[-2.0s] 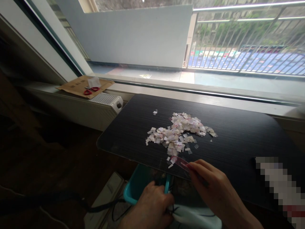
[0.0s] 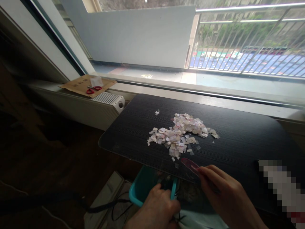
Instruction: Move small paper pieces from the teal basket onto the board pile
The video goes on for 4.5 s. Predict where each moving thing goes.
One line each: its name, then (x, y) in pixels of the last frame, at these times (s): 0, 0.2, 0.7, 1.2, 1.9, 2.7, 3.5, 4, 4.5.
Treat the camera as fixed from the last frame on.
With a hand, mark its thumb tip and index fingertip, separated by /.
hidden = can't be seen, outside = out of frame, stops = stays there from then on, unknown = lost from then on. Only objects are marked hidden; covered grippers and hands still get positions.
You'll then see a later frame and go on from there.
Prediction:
teal plastic basket: (152, 186) (151, 186) (144, 188) (139, 187) (139, 188) (143, 185) (144, 186) stops
translucent pink plastic tool: (193, 167) (198, 164) (190, 172) (194, 170) (195, 184) (199, 176) (190, 153) (191, 162) (195, 166)
left hand: (174, 227)/(173, 217) (173, 226)/(172, 217) (165, 226)/(166, 219) (161, 225)/(163, 218) (160, 222)/(164, 219) (165, 214)/(167, 208) (166, 217)/(166, 209) (168, 218)/(168, 210) (168, 217)/(169, 210)
right hand: (199, 175)/(194, 173) (209, 176)/(203, 173) (197, 175)/(189, 173) (206, 175)/(198, 171) (208, 192)/(198, 187) (211, 183)/(202, 178) (197, 159)/(189, 156) (201, 168)/(195, 167) (202, 174)/(195, 173)

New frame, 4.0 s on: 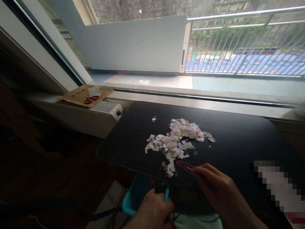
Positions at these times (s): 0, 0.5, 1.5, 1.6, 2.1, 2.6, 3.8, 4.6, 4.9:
translucent pink plastic tool: (189, 169) (193, 173) (193, 173) (192, 166) (190, 176) (192, 176) (199, 178) (185, 174) (185, 174)
left hand: outside/(169, 221) (169, 228)/(170, 220) (168, 227)/(170, 222) (167, 228)/(170, 223) (168, 228)/(170, 223) (168, 227)/(170, 222) (167, 226)/(170, 222) stops
right hand: (198, 175)/(192, 174) (200, 181)/(193, 180) (202, 179)/(195, 178) (200, 173)/(193, 172) (198, 183)/(192, 183) (200, 184)/(195, 184) (209, 190)/(203, 187) (194, 184)/(188, 183) (194, 182)/(187, 182)

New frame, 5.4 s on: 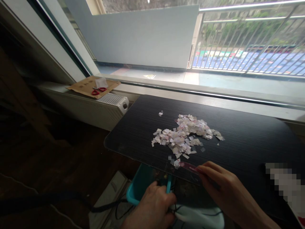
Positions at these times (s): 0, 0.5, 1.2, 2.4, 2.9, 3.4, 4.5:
teal plastic basket: (148, 184) (147, 185) (147, 185) (144, 185) (144, 184) (141, 185) (140, 186)
translucent pink plastic tool: (192, 168) (192, 161) (192, 166) (188, 168) (184, 156) (187, 172) (188, 181)
left hand: (168, 215)/(171, 212) (167, 216)/(169, 212) (167, 216)/(169, 213) (164, 214)/(168, 210) (164, 214)/(167, 210) (160, 212)/(164, 212) (159, 214)/(165, 210)
right hand: (202, 175)/(195, 176) (200, 166)/(194, 167) (201, 173)/(195, 175) (198, 173)/(192, 174) (193, 161)/(186, 161) (198, 174)/(189, 172) (199, 186)/(189, 187)

